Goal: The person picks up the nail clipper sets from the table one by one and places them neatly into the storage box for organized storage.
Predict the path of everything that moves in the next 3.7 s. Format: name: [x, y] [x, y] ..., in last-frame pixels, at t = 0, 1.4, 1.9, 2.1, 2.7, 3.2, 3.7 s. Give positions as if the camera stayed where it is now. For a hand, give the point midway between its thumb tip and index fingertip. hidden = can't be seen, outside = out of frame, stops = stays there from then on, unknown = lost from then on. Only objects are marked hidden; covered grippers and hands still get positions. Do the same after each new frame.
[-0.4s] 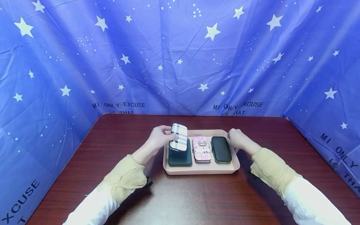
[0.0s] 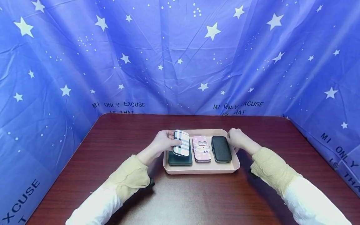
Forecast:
white plaid nail clipper case: [181, 143] [181, 149] stops
left hand: [184, 139] [184, 149] [182, 145] [179, 142] [174, 129] [160, 122] [156, 131]
right hand: [235, 140] [234, 140] [233, 140] [233, 136] [246, 128] [258, 124] [254, 134]

